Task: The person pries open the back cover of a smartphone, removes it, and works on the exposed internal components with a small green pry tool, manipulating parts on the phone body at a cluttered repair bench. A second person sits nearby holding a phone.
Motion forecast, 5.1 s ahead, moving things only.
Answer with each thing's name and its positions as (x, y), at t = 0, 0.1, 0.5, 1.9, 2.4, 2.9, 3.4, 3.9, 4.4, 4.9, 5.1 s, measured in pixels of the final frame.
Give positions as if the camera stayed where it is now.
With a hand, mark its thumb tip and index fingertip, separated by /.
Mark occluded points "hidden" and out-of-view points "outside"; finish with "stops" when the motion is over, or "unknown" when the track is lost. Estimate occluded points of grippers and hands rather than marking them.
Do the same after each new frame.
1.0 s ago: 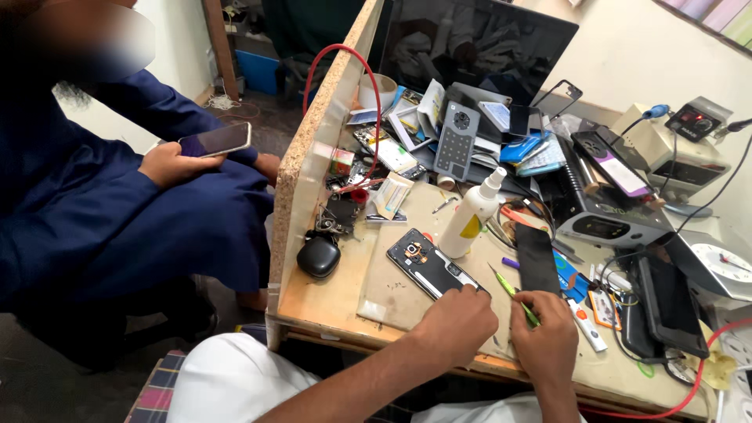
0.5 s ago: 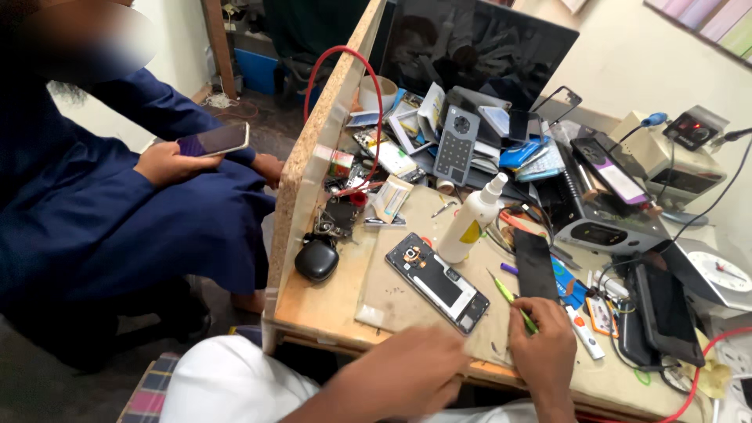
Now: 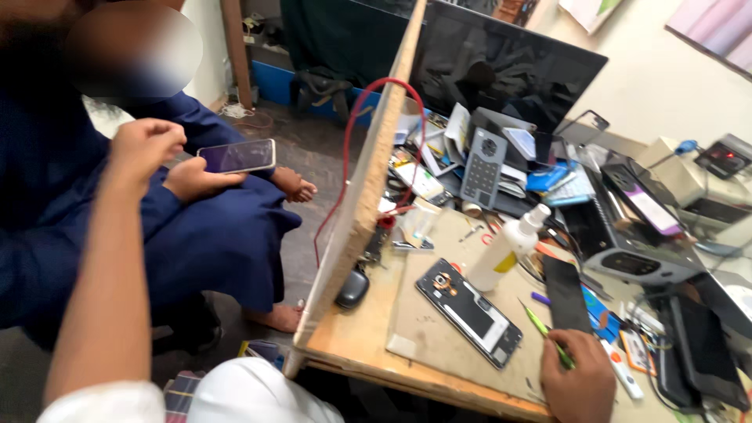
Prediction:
left hand: (193, 124)/(195, 124) (189, 122)/(189, 125) (197, 142)/(196, 147) (199, 145)/(191, 155) (203, 137)/(212, 143) (252, 145)/(272, 140) (235, 156)/(256, 139) (234, 175)/(235, 157) (240, 164)/(265, 150) (236, 171)/(264, 148) (238, 172)/(263, 149)
right hand: (549, 341)/(555, 335) (551, 341)/(556, 336) (557, 348)/(561, 343) (562, 355)/(567, 348) (561, 354)/(566, 348) (564, 352)/(569, 348) (567, 353)/(570, 350) stops

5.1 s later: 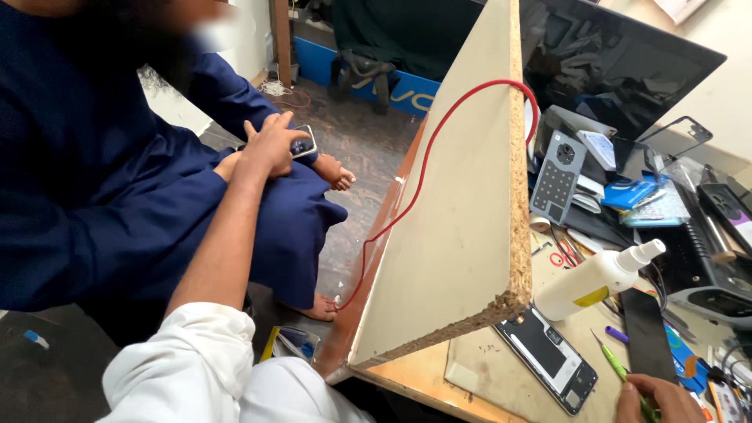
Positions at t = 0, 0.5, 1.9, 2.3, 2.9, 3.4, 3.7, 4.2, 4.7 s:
left hand: (286, 160)/(313, 136) (275, 140)/(289, 126) (242, 77)/(270, 112) (245, 215)/(288, 214) outside (517, 381)/(506, 377) (527, 380)/(520, 377) (501, 364)/(505, 351) (479, 349)/(488, 331)
right hand: (628, 386)/(634, 384) (628, 386)/(634, 385) (628, 392)/(633, 390) (624, 386)/(628, 383) (616, 373)/(618, 374) (617, 377)/(619, 377) (615, 375)/(620, 374) (622, 383)/(627, 380) (604, 375)/(606, 367)

